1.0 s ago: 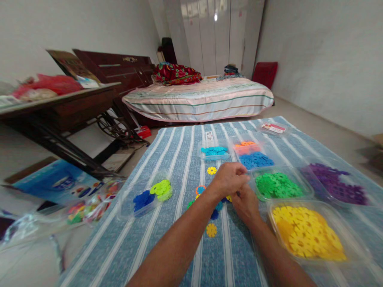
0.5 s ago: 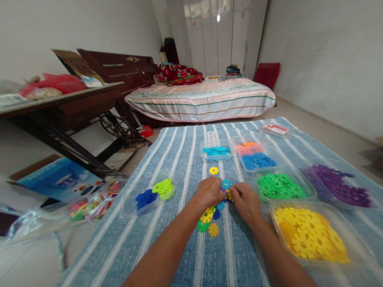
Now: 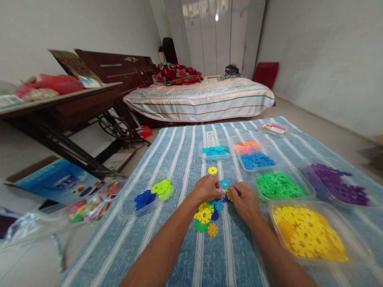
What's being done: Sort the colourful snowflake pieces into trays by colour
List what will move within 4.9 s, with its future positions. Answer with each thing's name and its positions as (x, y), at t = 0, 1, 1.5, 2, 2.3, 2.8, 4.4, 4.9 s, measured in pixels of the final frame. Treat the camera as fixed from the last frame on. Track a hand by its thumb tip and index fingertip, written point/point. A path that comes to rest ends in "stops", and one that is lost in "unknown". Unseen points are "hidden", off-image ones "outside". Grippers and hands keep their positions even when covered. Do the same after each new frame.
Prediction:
purple snowflake piece: (223, 195) (222, 185) (300, 179) hidden hidden hidden hidden hidden
dark yellow snowflake piece: hidden (212, 191) (212, 191) (212, 191) (212, 191) (212, 192) (203, 191) hidden
left hand: (222, 198)/(219, 192) (221, 182)/(220, 183) (297, 174)/(297, 174) (274, 164)/(274, 167) (218, 181)/(217, 185) (213, 195)/(210, 194) (199, 195)/(203, 196) (220, 197)/(224, 200)

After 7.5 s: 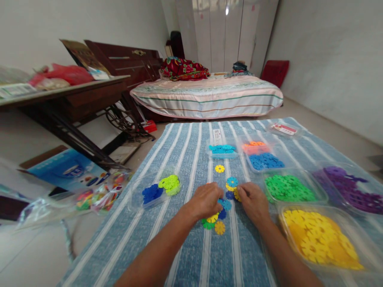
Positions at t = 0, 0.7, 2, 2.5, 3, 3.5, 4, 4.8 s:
yellow snowflake piece: hidden (208, 198) (208, 198) (208, 198) (213, 186) hidden hidden hidden
left hand: (218, 206)/(220, 203) (219, 153)/(218, 149) (220, 175)/(219, 175) (209, 204)/(206, 201) (211, 183)/(210, 191) (258, 192)/(263, 194) (202, 214)/(202, 212) (206, 215)/(202, 212)
right hand: (239, 187)/(238, 193) (239, 187)/(237, 192) (239, 187)/(237, 192) (239, 187)/(237, 192) (239, 186)/(238, 193) (237, 186)/(237, 185) (240, 188)/(238, 192) (240, 188)/(238, 193)

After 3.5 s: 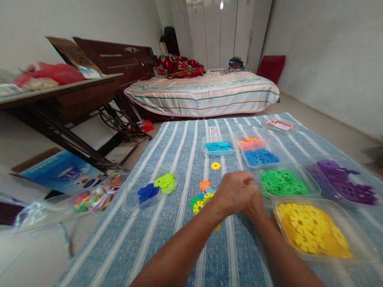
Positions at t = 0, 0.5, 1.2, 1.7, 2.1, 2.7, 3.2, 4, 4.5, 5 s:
yellow snowflake piece: (199, 208) (199, 208) (199, 213) (215, 203) hidden hidden hidden hidden hidden hidden
left hand: (252, 188)/(257, 190) (198, 212)/(198, 210) (201, 213)/(198, 210) (219, 202)/(219, 204) (233, 200)/(232, 202) (206, 214)/(204, 213) (247, 211)/(247, 212) (279, 230)/(279, 225) unknown
right hand: (232, 183)/(233, 182) (235, 185)/(233, 189) stops

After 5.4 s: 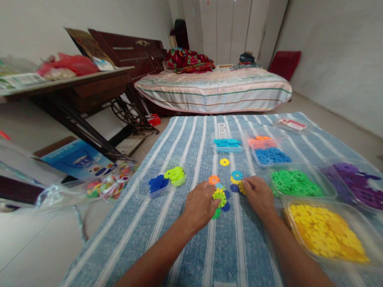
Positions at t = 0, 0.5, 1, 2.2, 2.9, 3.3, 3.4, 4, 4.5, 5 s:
lime green snowflake piece: (220, 199) (222, 201) (175, 173) hidden hidden hidden hidden hidden hidden hidden
green snowflake piece: (203, 196) (203, 196) (203, 196) (201, 200) (276, 164) hidden hidden hidden hidden hidden
green snowflake piece: (216, 212) (216, 212) (216, 212) (216, 212) (216, 210) (216, 209) (216, 209) (175, 173) (185, 170) hidden
left hand: (218, 200)/(216, 195) (221, 207)/(219, 200) (172, 168)/(176, 170) (198, 201)/(200, 199) (260, 172)/(265, 165) (216, 212)/(213, 208) (216, 216)/(213, 210) (174, 172)/(172, 175) (186, 167)/(185, 171) (249, 170)/(252, 169)

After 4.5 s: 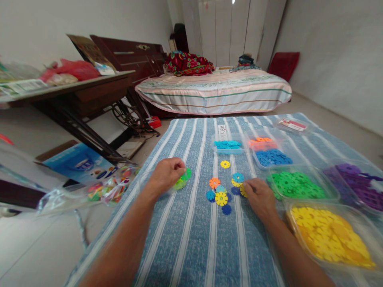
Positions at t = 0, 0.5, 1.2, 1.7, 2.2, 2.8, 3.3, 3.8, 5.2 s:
left hand: (187, 171)/(186, 174) (251, 172)/(253, 171) (219, 189)/(220, 191) (217, 193)/(218, 193) (217, 197)/(219, 194) (213, 199)/(219, 197) (209, 194)/(210, 193) (204, 204)/(207, 204) (221, 170)/(221, 171)

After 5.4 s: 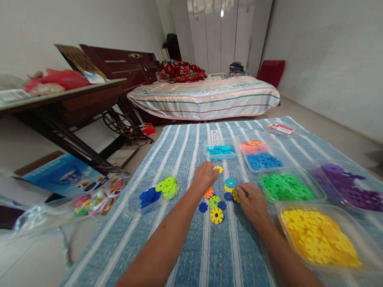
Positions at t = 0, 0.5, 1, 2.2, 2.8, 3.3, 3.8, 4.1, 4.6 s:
yellow snowflake piece: (229, 189) (229, 189) (229, 189) (229, 189) (230, 187) (225, 180) (295, 211) (340, 217) (340, 217)
left hand: (218, 171)/(214, 172) (223, 171)/(223, 171) (249, 178)/(250, 179) (221, 150)/(221, 155) (228, 190)/(227, 186) (223, 179)/(223, 177) (262, 188)/(265, 183) (236, 191)/(236, 190) (236, 193)/(233, 193)
right hand: (238, 188)/(235, 190) (247, 185)/(243, 178) (245, 185)/(241, 179) (242, 186)/(240, 180) (243, 187)/(240, 180) (243, 186)/(239, 180) (245, 187)/(239, 183) (246, 186)/(240, 178) (246, 186)/(241, 179)

